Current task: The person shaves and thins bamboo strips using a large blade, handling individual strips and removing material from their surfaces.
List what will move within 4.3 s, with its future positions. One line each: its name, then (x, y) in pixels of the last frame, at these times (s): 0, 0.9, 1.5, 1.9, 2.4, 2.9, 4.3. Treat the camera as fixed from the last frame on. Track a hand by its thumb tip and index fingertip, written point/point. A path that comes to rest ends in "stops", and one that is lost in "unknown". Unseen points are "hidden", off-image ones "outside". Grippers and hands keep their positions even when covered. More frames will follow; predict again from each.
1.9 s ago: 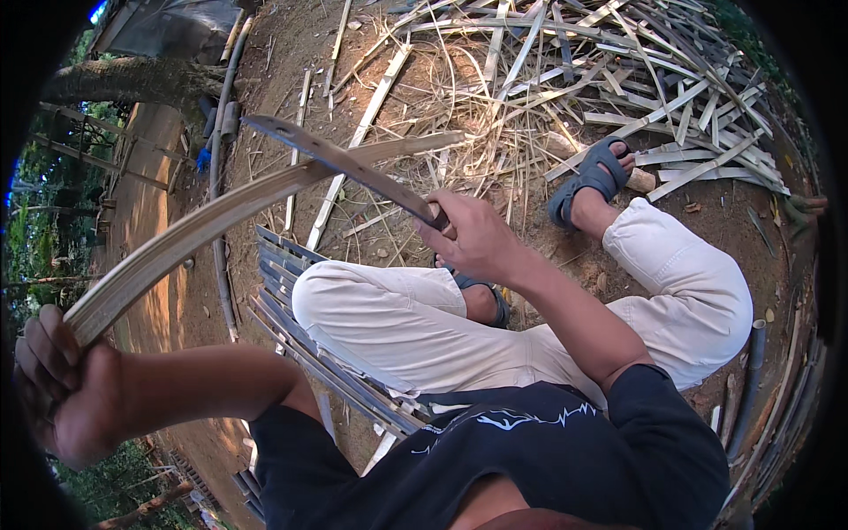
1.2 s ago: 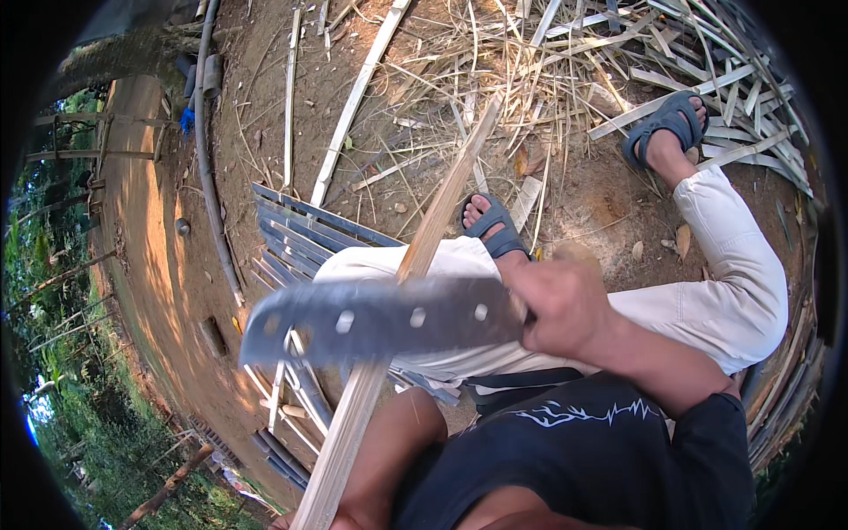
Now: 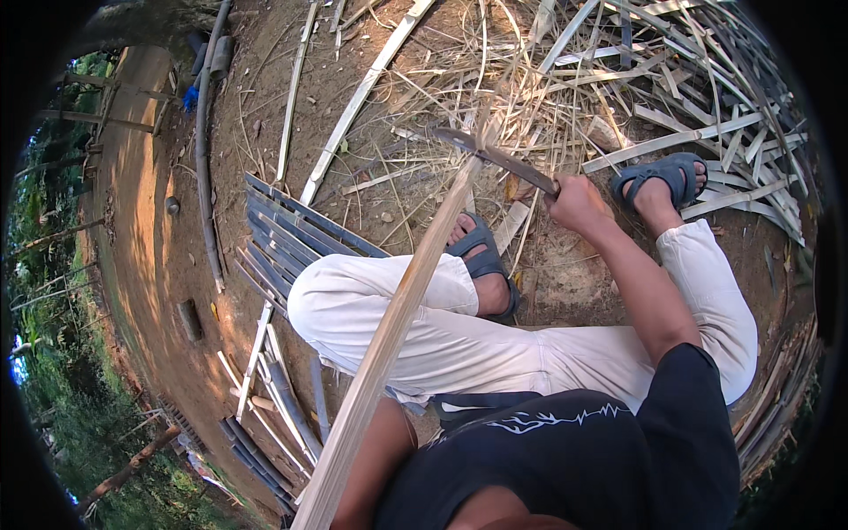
long bamboo strip: (408, 294) (398, 247) (389, 236) (290, 197) (364, 219) (358, 254) (390, 240)
machete with wooden handle: (510, 163) (521, 135) (521, 139) (527, 150) (418, 260) (491, 177) (477, 143)
right hand: (540, 206)/(549, 200) (543, 177)/(549, 171) (529, 178)/(537, 182) (521, 187)/(532, 185) (468, 264)/(476, 241) (512, 231)/(523, 226) (522, 189)/(527, 182)

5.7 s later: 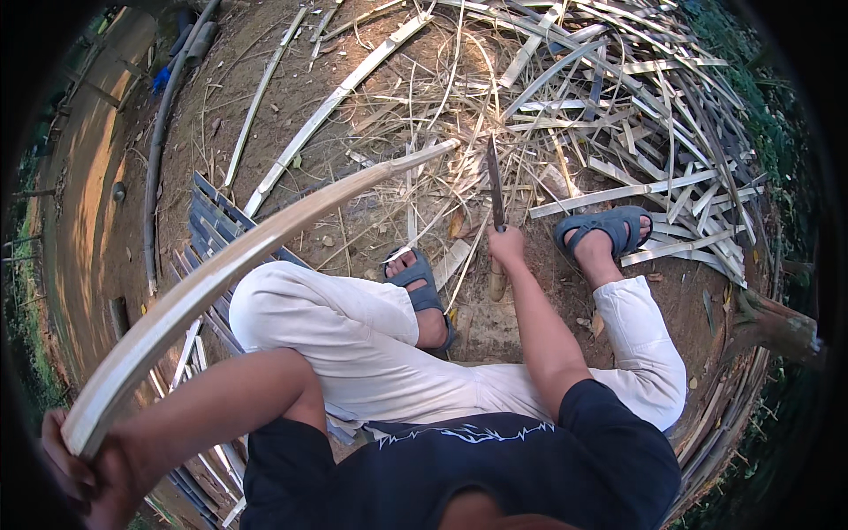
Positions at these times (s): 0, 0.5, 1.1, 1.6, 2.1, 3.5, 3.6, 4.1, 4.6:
long bamboo strip: hidden hidden (442, 54) (424, 236) (312, 294) (375, 307) (383, 300) (360, 324) (382, 284)
machete with wooden handle: (497, 205) (504, 252) (565, 400) (565, 400) (565, 400) (480, 271) (502, 240) (462, 287) (508, 191)
right hand: (488, 228)/(493, 239) (507, 256)/(521, 251) (481, 237)/(466, 261) (441, 164)/(414, 182) (337, 316)/(321, 354) (461, 313)/(469, 268) (471, 297)/(480, 253) (469, 318)/(463, 279) (502, 236)/(508, 210)

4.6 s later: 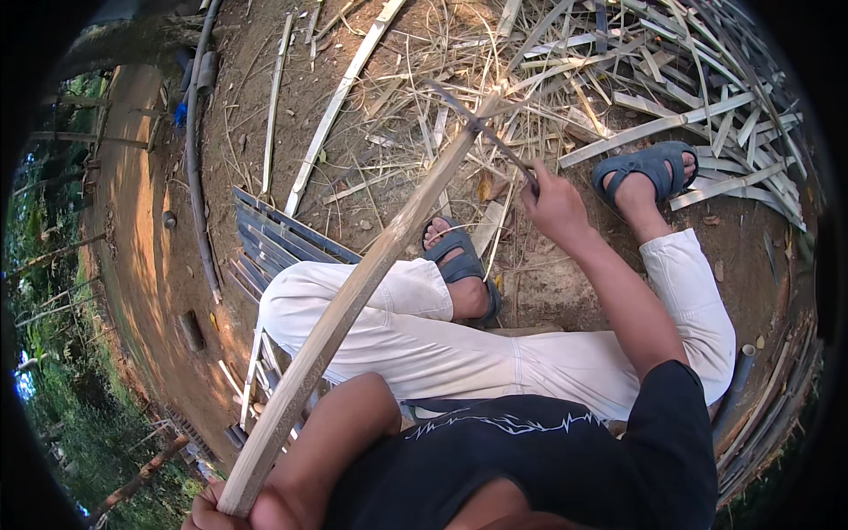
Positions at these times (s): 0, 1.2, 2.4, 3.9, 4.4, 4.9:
long bamboo strip: (375, 265) (206, 444) (257, 353) (359, 263) (303, 289) (292, 303)
machete with wooden handle: (501, 146) (397, 227) (441, 171) (481, 127) (468, 130) (429, 172)
left hand: outside outside outside/(185, 526) outside/(184, 527) outside/(188, 512) (163, 520)/(187, 505)
right hand: (522, 194)/(524, 166) (485, 233)/(464, 189) (501, 194)/(482, 158) (514, 163)/(506, 137) (514, 160)/(509, 143) (482, 201)/(468, 164)

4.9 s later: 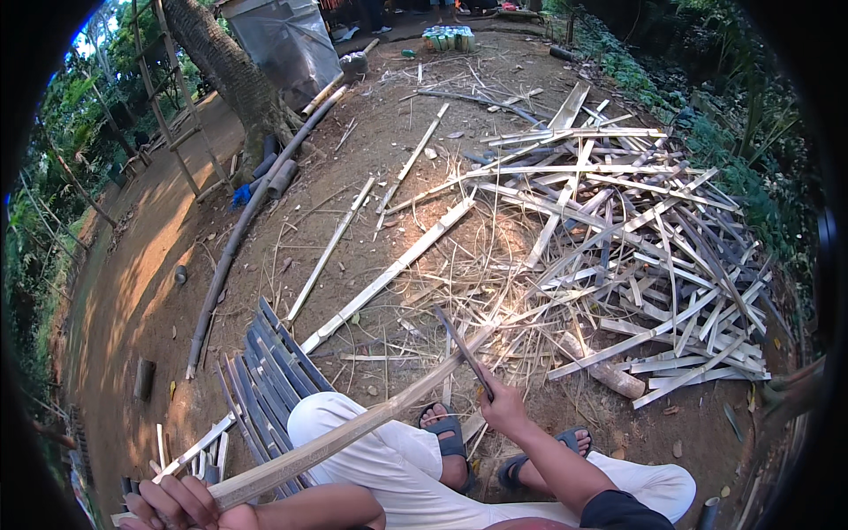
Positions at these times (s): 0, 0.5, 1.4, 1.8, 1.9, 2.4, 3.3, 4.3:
long bamboo strip: (380, 415) (389, 402) (387, 408) (384, 402) (385, 395) (281, 310) (507, 283) (501, 347)
machete with wooden handle: (472, 362) (512, 346) (496, 350) (520, 357) (523, 354) (519, 388) stops
left hand: (121, 515)/(165, 523) (102, 492)/(144, 504) (101, 494)/(138, 506) (98, 482)/(135, 495) (99, 476)/(132, 484) unknown
right hand: (489, 393)/(486, 363) (518, 382)/(514, 356) (511, 377)/(507, 355) (526, 385)/(530, 371) (528, 379)/(531, 365) (501, 370)/(531, 333) (502, 276)/(487, 289) (549, 271)/(537, 279)

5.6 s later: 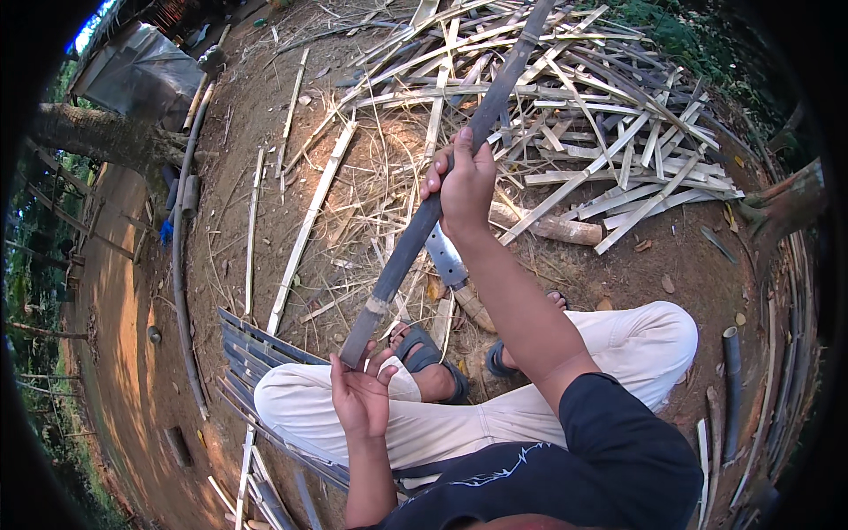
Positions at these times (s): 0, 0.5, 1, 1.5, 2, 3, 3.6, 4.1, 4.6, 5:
long bamboo strip: (457, 159) (462, 174) (379, 249) (294, 314) (321, 196) (347, 332) (287, 354) (318, 362) (303, 381) (306, 384)
machete with wooden handle: (452, 270) (452, 270) (452, 270) (452, 270) (452, 270) (454, 261) (389, 289) (352, 394) (374, 341) (414, 283)
left hand: (330, 359)/(355, 340) (363, 370)/(365, 369) (271, 414)/(272, 354) (66, 412)/(96, 434) (230, 271)/(269, 253) (287, 496)/(299, 505) outside/(124, 507) unknown
right hand: (467, 129)/(452, 143) (475, 128)/(458, 143) (400, 202)/(388, 217) (394, 270)/(391, 239) (311, 217)/(309, 219) (470, 300)/(484, 282) (427, 335)/(426, 305) (415, 382)/(408, 359) (426, 337)/(433, 322) (443, 306)/(450, 295)

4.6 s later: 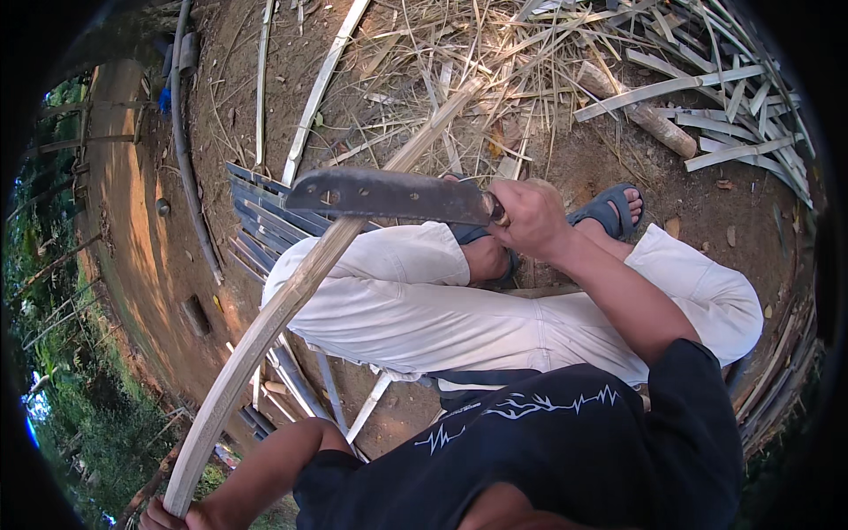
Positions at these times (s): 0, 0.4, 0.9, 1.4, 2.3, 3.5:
long bamboo strip: (325, 256) (329, 262) (332, 265) (335, 262) (333, 272) (322, 242)
machete with wooden handle: (417, 199) (475, 131) (477, 131) (501, 116) (499, 120) (503, 127)
right hand: (493, 209)/(504, 191) (515, 170)/(524, 158) (526, 159)/(538, 150) (535, 152)/(545, 143) (538, 148)/(548, 140) (522, 158)/(533, 155)

